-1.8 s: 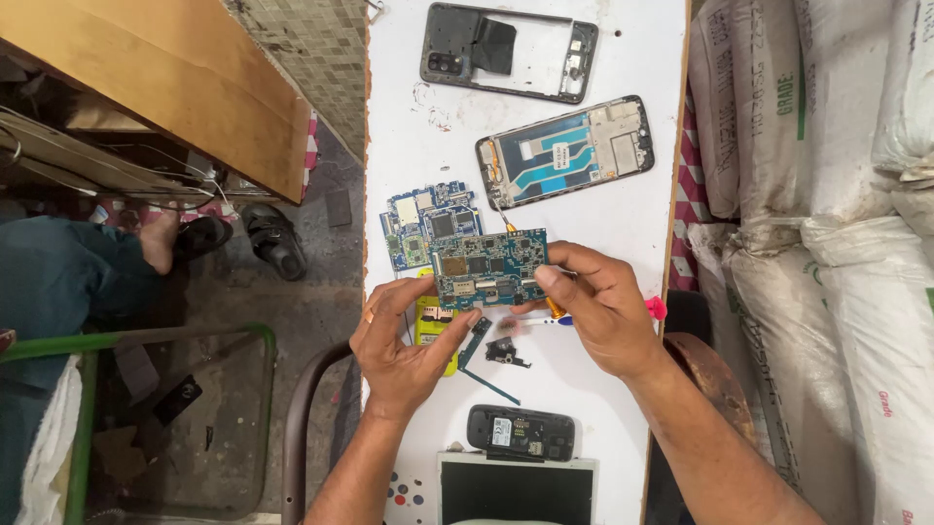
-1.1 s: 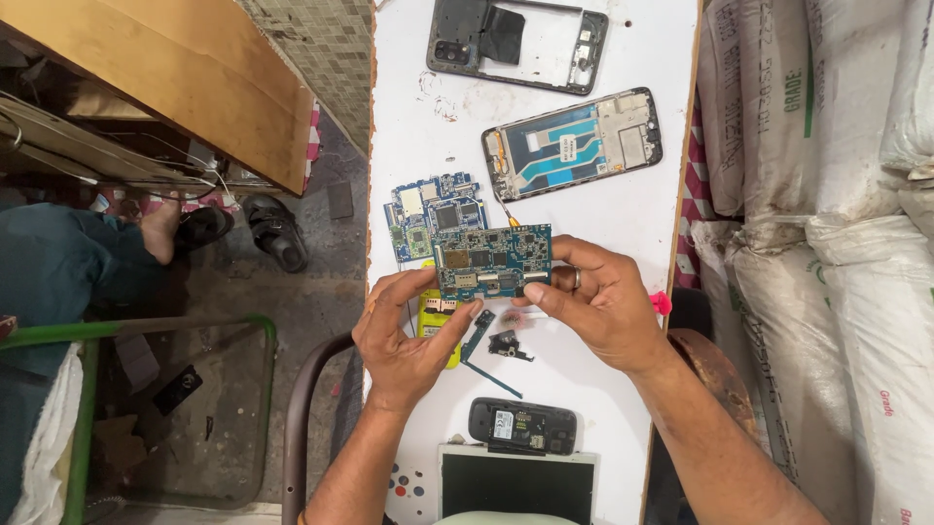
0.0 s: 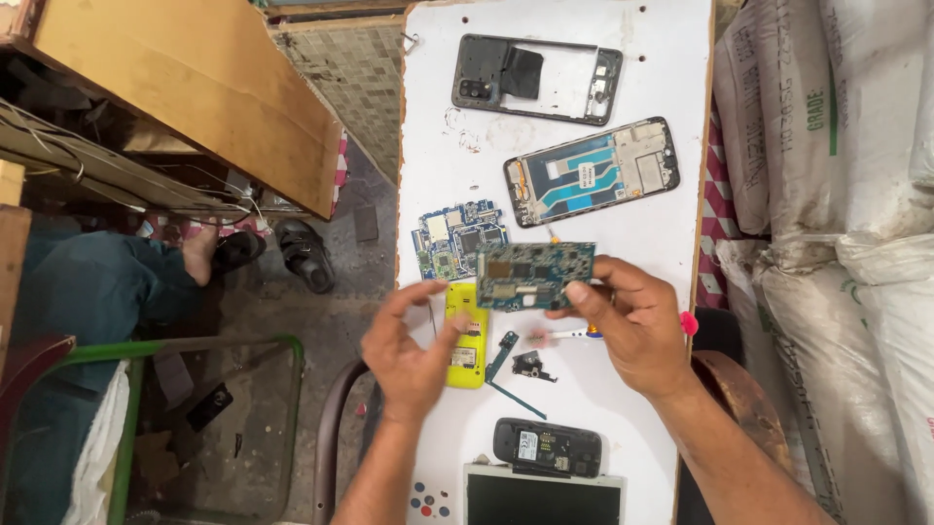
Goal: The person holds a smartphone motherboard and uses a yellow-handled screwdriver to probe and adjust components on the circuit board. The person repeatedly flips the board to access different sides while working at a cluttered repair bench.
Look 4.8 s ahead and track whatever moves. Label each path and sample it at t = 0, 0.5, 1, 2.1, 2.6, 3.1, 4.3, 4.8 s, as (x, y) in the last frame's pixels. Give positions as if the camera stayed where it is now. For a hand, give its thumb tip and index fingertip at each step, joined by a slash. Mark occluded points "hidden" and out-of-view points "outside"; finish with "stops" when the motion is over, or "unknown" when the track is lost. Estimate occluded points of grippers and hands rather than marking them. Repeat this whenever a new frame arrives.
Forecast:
teal rectangular circuit board: (536, 276) (562, 244) (551, 249) (565, 298) (551, 316) stops
blue L-shaped motherboard: (461, 238) (459, 245) (294, 195) (457, 219) (505, 171) (485, 207) (526, 270) (535, 275)
yellow-handled screwdriver: (556, 241) (595, 220) (599, 255) (628, 250) (567, 230) (583, 244) (630, 325) (590, 338)
left hand: (468, 313)/(436, 281) (464, 281)/(419, 217) (305, 208)/(275, 207) (428, 214)/(435, 204) (448, 184)/(478, 169) (432, 211)/(470, 210) (506, 302)/(488, 242) (503, 303)/(475, 231)
right hand: (573, 290)/(557, 278) (591, 276)/(583, 255) (580, 274)/(581, 249) (592, 279)/(596, 229) (580, 267)/(567, 244) (584, 277)/(575, 255) (626, 333)/(621, 307) (601, 349)/(593, 323)

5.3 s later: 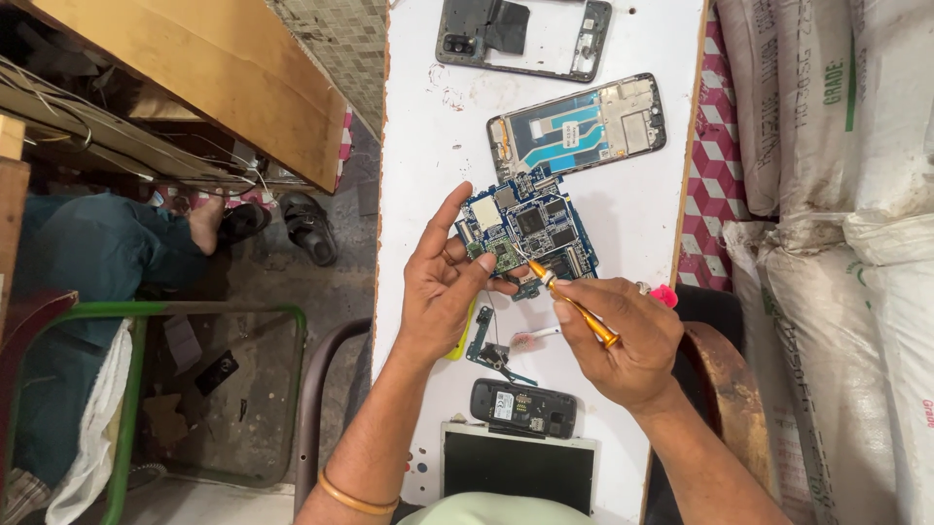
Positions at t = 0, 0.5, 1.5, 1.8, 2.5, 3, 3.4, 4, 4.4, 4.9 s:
blue L-shaped motherboard: (524, 227) (531, 234) (539, 239) (537, 239) (537, 238) (532, 237) (524, 253) (529, 251) (520, 258) (519, 256)
yellow-handled screwdriver: (566, 298) (572, 293) (542, 300) (545, 301) (542, 304) (544, 302) (636, 256) (599, 241) (586, 255) (587, 255)
left hand: (491, 257)/(467, 185) (498, 264)/(479, 190) (499, 262)/(488, 195) (497, 262)/(488, 196) (497, 262)/(489, 196) (493, 261)/(480, 196) (474, 249)/(484, 205) (475, 255)/(487, 202) (472, 257)/(482, 212) (472, 255)/(482, 213)
right hand: (558, 302)/(565, 284) (562, 300)/(570, 276) (539, 322)/(535, 290) (543, 320)/(538, 291) (538, 323)/(535, 295) (542, 322)/(539, 294) (631, 277)/(633, 245) (580, 287)/(594, 257) (569, 300)/(581, 276) (571, 299)/(580, 276)

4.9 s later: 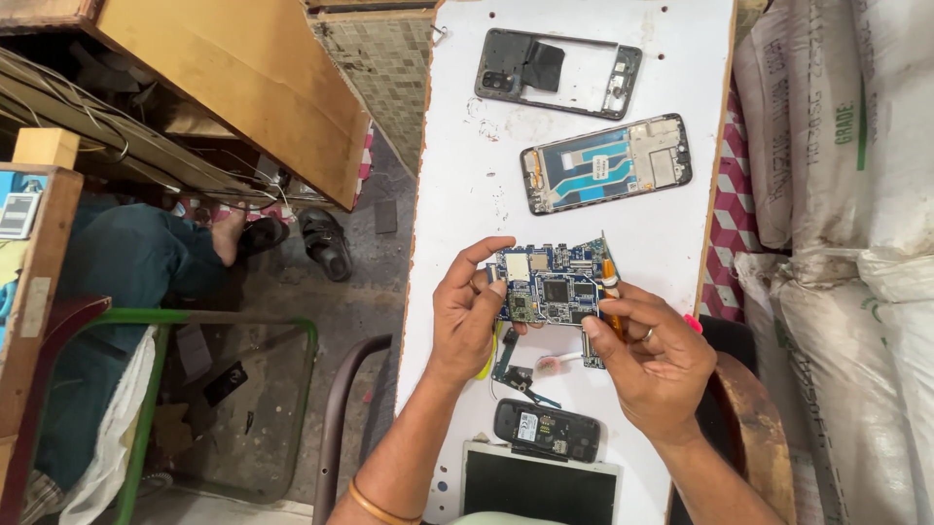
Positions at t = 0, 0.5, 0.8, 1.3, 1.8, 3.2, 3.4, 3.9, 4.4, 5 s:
blue L-shaped motherboard: (546, 286) (546, 287) (546, 287) (561, 287) (609, 363) (550, 308) (548, 311) (545, 316) stops
yellow-handled screwdriver: (611, 287) (611, 287) (610, 288) (625, 275) (666, 305) (621, 287) (622, 289) (617, 295) stops
left hand: (500, 282)/(511, 243) (501, 283)/(510, 243) (500, 284)/(509, 244) (515, 300)/(517, 242) (552, 375)/(567, 380) (498, 310)/(519, 287) (498, 311)/(518, 287) (496, 311)/(516, 300) stops
right hand: (596, 328)/(605, 307) (593, 328)/(604, 308) (593, 328)/(604, 308) (610, 317)/(623, 284) (648, 346)/(673, 334) (605, 325)/(609, 292) (604, 328)/(610, 297) (600, 336)/(605, 305) stops

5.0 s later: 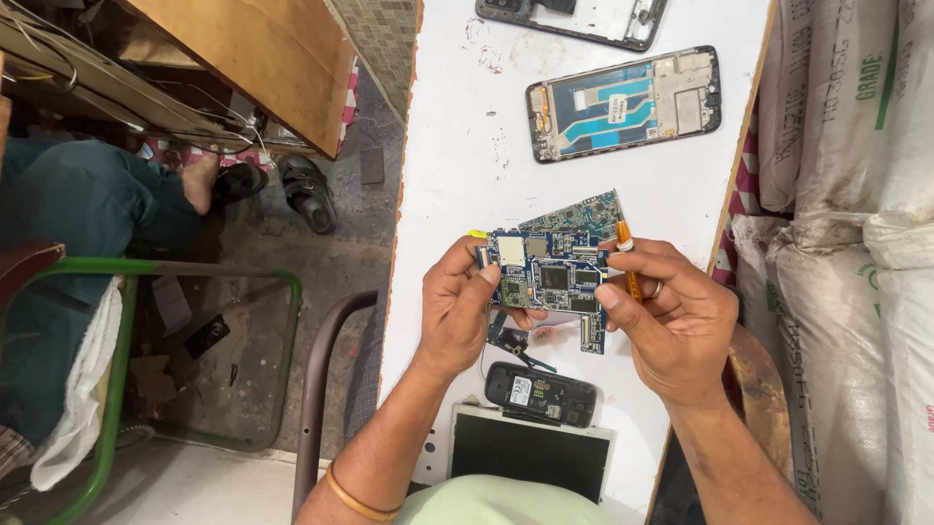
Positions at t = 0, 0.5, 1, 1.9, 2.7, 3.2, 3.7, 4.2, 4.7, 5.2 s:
blue L-shaped motherboard: (544, 273) (544, 271) (550, 264) (564, 266) (549, 258) (543, 258) (554, 256) (548, 263) (542, 265) (536, 265)
yellow-handled screwdriver: (628, 251) (626, 250) (630, 236) (645, 236) (628, 241) (625, 248) (634, 239) (628, 243) (623, 244) (613, 239)
left hand: (492, 265)/(513, 255) (491, 264)/(511, 256) (473, 258)/(523, 252) (497, 270)/(515, 280) (500, 252)/(486, 228) (495, 250)/(483, 234) (500, 263)/(473, 211) (495, 264)/(491, 238) (489, 267)/(485, 248) (484, 265)/(477, 246)
right hand: (606, 295)/(612, 263) (605, 295)/(612, 263) (613, 280)/(619, 245) (620, 276)/(631, 245) (602, 290)/(617, 250) (595, 296)/(607, 259) (608, 286)/(621, 244) (603, 286)/(614, 254) (599, 287)/(607, 255) (603, 281)/(598, 251)

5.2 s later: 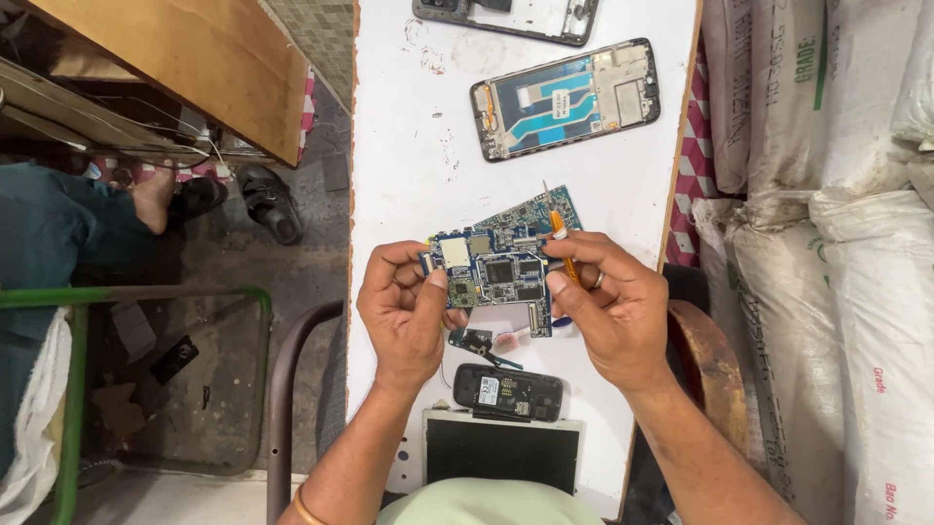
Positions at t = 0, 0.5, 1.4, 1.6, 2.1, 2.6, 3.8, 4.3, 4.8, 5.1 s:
blue L-shaped motherboard: (489, 268) (491, 274) (498, 263) (508, 266) (516, 266) (496, 261) (495, 267) (497, 261) stops
left hand: (439, 271)/(431, 253) (439, 277)/(429, 263) (460, 295)/(444, 275) (473, 307)/(456, 289) (479, 305)/(463, 290) (447, 277)/(444, 250) (420, 275)/(448, 251) (430, 257)/(455, 241) (443, 251)/(454, 235) (451, 258)/(459, 236)
right hand: (554, 279)/(549, 251) (553, 275)/(547, 255) (511, 307)/(545, 223) (517, 302)/(553, 221) (522, 300)/(564, 223) (529, 293)/(550, 235) (540, 302)/(550, 250) (539, 287)/(549, 240) (536, 280)/(546, 233) (545, 281)/(551, 234)

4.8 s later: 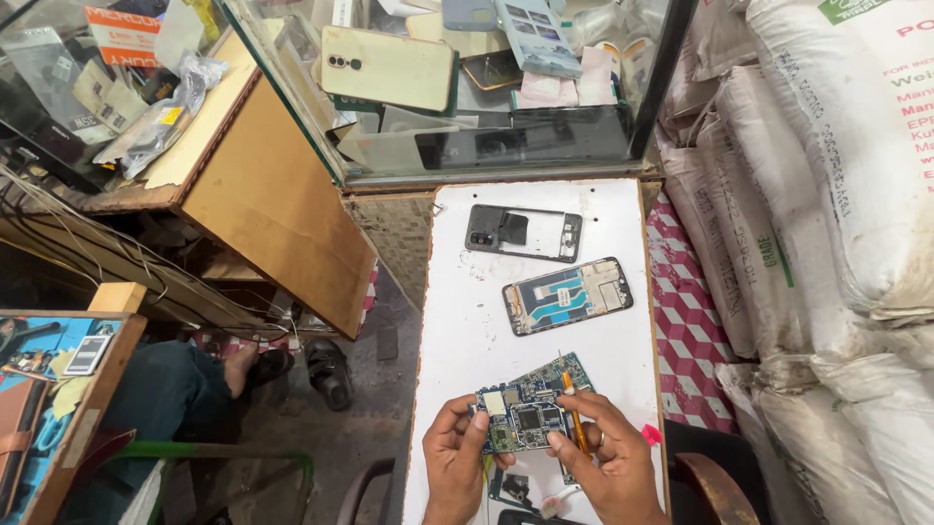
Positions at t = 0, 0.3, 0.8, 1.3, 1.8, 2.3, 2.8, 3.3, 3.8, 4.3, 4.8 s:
blue L-shaped motherboard: (521, 417) (525, 419) (525, 419) (523, 424) (525, 422) (523, 426) (524, 427) (527, 429) (526, 435) (536, 440) (535, 436)
left hand: (481, 415)/(490, 402) (487, 420)/(493, 403) (487, 420)/(493, 404) (485, 421)/(493, 408) (487, 422)/(493, 411) (486, 425)/(489, 413) (486, 427)/(491, 412) (490, 428)/(496, 414) (488, 432)/(494, 416) (497, 432)/(504, 417) (500, 421)/(509, 408)
right hand: (555, 440)/(560, 401) (561, 441)/(563, 402) (558, 446)/(562, 407) (557, 449)/(559, 409) (559, 448)/(560, 409) (560, 451)/(561, 413) (560, 450)/(561, 413) (561, 450)/(561, 415) (564, 448)/(561, 414) (569, 436)/(560, 410) (565, 422)/(556, 402)

